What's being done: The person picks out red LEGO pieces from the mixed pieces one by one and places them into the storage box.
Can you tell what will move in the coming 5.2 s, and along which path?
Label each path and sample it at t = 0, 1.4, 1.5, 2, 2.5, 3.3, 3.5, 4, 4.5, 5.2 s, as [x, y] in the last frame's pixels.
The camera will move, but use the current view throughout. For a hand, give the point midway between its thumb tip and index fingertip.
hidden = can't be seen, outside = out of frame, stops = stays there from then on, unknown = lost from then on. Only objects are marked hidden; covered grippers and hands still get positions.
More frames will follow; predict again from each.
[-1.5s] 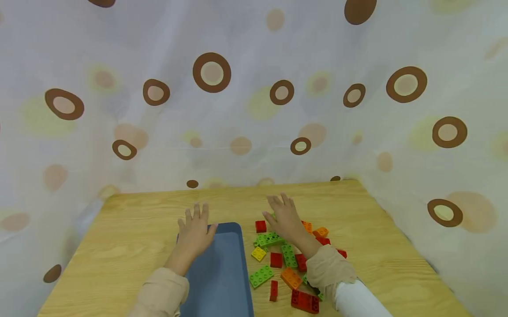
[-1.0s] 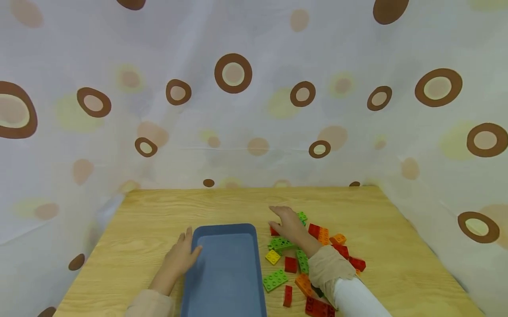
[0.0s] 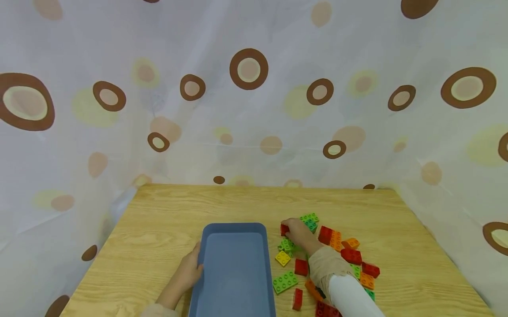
small square red brick: [284, 230] [239, 221] [232, 225] [212, 238] [210, 244] stops
right hand: [288, 229] [245, 220] [240, 224] [221, 236] [218, 241] [277, 204] [307, 210] [328, 226] [327, 228] [329, 222]

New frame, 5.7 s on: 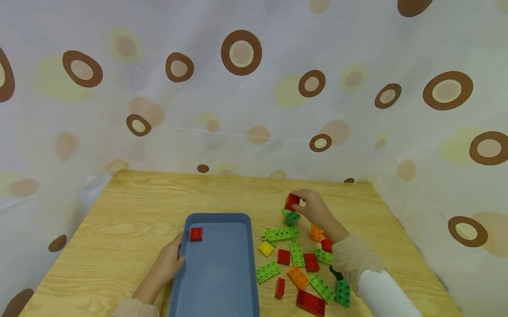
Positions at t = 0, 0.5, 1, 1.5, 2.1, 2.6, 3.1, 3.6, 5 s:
tall square red brick: [292, 203] [248, 202] [218, 212] [215, 228] stops
right hand: [296, 198] [253, 198] [223, 209] [221, 223] [221, 225] [233, 213] [250, 229] [272, 263] [275, 272]

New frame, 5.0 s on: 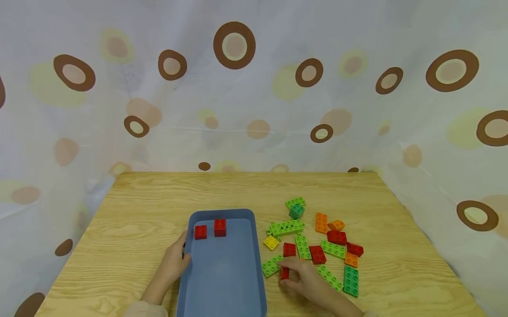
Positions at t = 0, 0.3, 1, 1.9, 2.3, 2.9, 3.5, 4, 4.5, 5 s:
narrow red brick: [284, 274] [274, 249] [238, 221] [241, 226] stops
small square red brick: [289, 250] [289, 250] [289, 250] [289, 250] [289, 250] [289, 250] [289, 250] [290, 250] [290, 252] [277, 238]
right hand: [282, 268] [273, 244] [239, 218] [241, 224] [243, 217] [251, 208] [276, 228] [286, 244] [287, 247] [277, 234]

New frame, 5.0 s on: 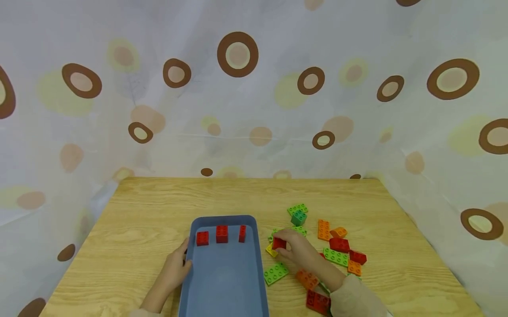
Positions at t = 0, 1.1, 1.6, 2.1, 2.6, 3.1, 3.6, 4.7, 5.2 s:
small square red brick: [279, 244] [242, 256] stops
medium rectangular red brick: [320, 259] [320, 259] [320, 259] [320, 259] [320, 259] [319, 259] [320, 262] [317, 249] [279, 229]
right hand: [279, 240] [243, 252] [242, 255] [245, 246] [298, 238] [315, 254] [314, 259] [314, 244] [278, 225]

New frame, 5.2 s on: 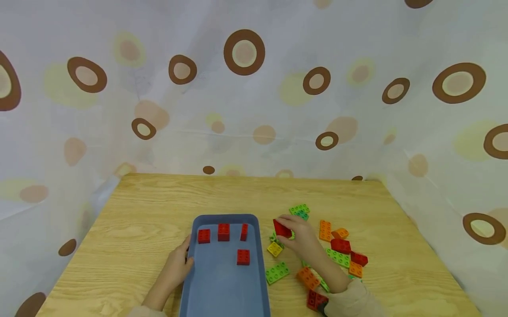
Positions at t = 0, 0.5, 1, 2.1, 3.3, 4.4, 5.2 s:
medium rectangular red brick: [282, 229] [234, 236] [218, 256] stops
long red brick: [317, 301] [317, 301] [317, 301] [317, 301] [317, 301] [319, 303] [264, 265]
right hand: [280, 225] [233, 233] [221, 254] [223, 250] [308, 280] [318, 297] [267, 261]

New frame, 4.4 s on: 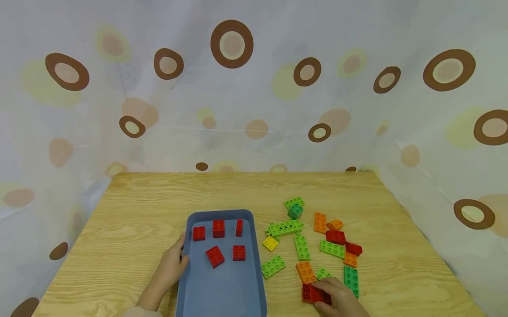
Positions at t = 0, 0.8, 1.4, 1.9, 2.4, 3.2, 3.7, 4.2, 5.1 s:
long red brick: [316, 295] [259, 260] [216, 258] [217, 281] stops
right hand: [314, 289] [263, 257] [222, 256] [223, 276] [223, 281] [313, 221] [349, 227] [346, 238] [348, 239]

